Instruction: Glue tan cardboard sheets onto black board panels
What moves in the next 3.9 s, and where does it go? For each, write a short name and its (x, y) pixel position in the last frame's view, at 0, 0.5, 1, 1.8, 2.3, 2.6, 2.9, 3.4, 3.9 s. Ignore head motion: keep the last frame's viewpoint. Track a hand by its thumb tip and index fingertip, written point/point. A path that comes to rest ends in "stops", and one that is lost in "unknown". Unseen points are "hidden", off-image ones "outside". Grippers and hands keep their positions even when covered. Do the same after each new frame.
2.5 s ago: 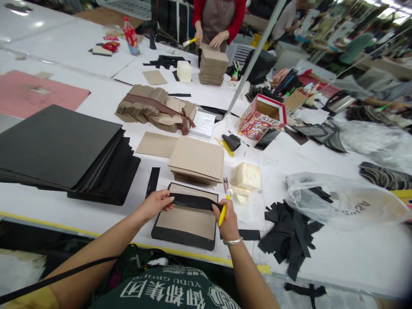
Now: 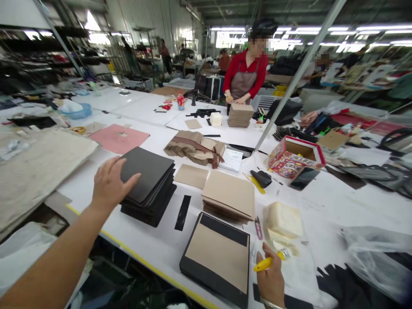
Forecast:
yellow-handled glue brush: (269, 262) (275, 276) (275, 294) (325, 283) (298, 259) (306, 267) (323, 272) (263, 200) (226, 174)
black board panel: (143, 173) (175, 206) (219, 253) (222, 258) (221, 263) stops
right hand: (259, 256)/(265, 248) (269, 266)/(270, 261) (263, 280)/(265, 279) (325, 275)/(308, 271) (292, 257)/(288, 254) (298, 262)/(294, 259) (313, 259)/(310, 268) (257, 198)/(255, 198) (221, 174)/(221, 176)

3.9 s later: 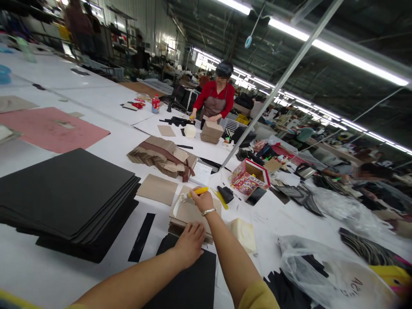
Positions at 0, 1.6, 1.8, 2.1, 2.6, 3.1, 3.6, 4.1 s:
yellow-handled glue brush: (198, 192) (249, 270) (249, 284) (248, 305) (224, 298) (220, 290) (219, 290) (217, 286)
tan cardboard sheet: (193, 210) (216, 206) (208, 228) (195, 274) (183, 283) (182, 278) stops
left hand: (204, 251)/(207, 230) (208, 226)/(208, 224) (203, 250)/(197, 232) (164, 278)/(165, 266) (154, 281)/(150, 288) (154, 273)/(151, 279) stops
right hand: (192, 192)/(192, 193) (249, 260)/(246, 256) unknown

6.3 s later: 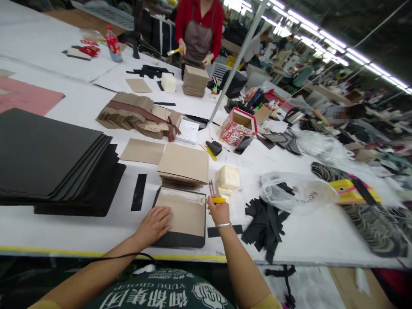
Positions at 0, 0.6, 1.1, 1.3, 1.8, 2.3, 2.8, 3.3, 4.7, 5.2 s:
yellow-handled glue brush: hidden (217, 239) (241, 239) (244, 228) (212, 205) (208, 199) (208, 198) (208, 198) (224, 207) (236, 214)
black fabric strip: (225, 230) (226, 230) (218, 242) (209, 233) (185, 198) (184, 193) stops
black board panel: (35, 148) (35, 148) (35, 148) (35, 148) (35, 148) (35, 148) (35, 148) (35, 148) (35, 148) (108, 184)
left hand: (168, 225)/(173, 216) (172, 227)/(173, 217) (216, 252)/(217, 234) (205, 242)/(203, 242) (169, 195)/(164, 195) (165, 189)/(162, 185) (165, 189)/(161, 185) (165, 189)/(162, 184) (50, 167)/(41, 155) unknown

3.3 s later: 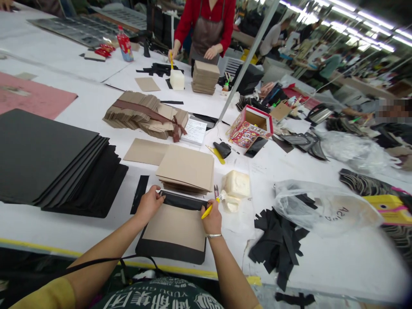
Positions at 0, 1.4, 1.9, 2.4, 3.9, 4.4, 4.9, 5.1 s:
yellow-handled glue brush: (210, 209) (228, 223) (242, 232) (223, 253) (191, 159) (188, 141) (231, 157) (214, 179)
black board panel: (31, 153) (31, 153) (100, 192) (159, 225) (177, 230) stops
left hand: (164, 196)/(161, 190) (21, 175)/(14, 162) unknown
right hand: (205, 208)/(208, 203) (217, 219)/(225, 213) (236, 225)/(241, 224) (214, 246)/(218, 237) (183, 154)/(183, 159) (182, 137)/(182, 141) (225, 155)/(224, 155) (210, 179)/(207, 175)

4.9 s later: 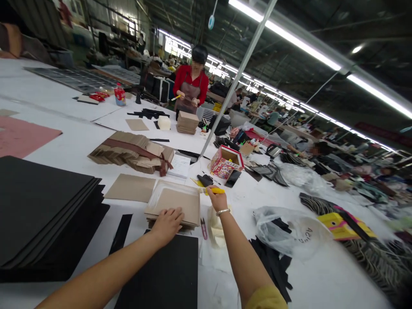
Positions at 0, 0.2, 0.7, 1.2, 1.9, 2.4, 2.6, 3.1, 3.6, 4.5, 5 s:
yellow-handled glue brush: (214, 191) (201, 212) (191, 215) (169, 197) (247, 225) (221, 261) (224, 287) (204, 277) (201, 267) (199, 264) (196, 265)
tan cardboard sheet: (174, 202) (174, 202) (174, 202) (174, 202) (175, 195) (172, 240) (172, 282) (164, 271) (164, 268) stops
left hand: (181, 226)/(184, 216) (182, 222)/(183, 214) (184, 222)/(187, 215) (185, 220)/(192, 213) (174, 220)/(179, 217) (160, 279)/(159, 261) (136, 285)/(140, 281) (135, 260)/(134, 264) stops
right hand: (208, 189)/(207, 189) (197, 213)/(195, 209) (185, 213)/(180, 208) (164, 196)/(161, 197) (240, 219)/(237, 213) (213, 254)/(217, 253) (213, 280)/(217, 280) (198, 270)/(200, 271) (194, 262)/(198, 263) (194, 260)/(196, 261) (192, 261)/(194, 261)

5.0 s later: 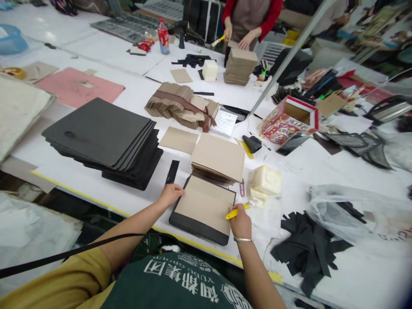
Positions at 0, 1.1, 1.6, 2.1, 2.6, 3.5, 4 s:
yellow-handled glue brush: (235, 212) (226, 208) (211, 185) (246, 203) (278, 260) (255, 244) (243, 237)
black fabric strip: hidden hidden hidden hidden hidden (268, 243) (253, 231)
left hand: (185, 190)/(183, 193) (205, 212)/(208, 196) (209, 220)/(214, 213) (210, 221)/(216, 212) (211, 228)/(219, 219) (211, 223)/(218, 215) (209, 221)/(216, 214)
right hand: (231, 208)/(233, 209) (226, 208)/(227, 198) (208, 179)/(206, 182) (245, 198)/(243, 201) (276, 253)/(276, 245) (253, 243)/(251, 238) (242, 239)/(240, 233)

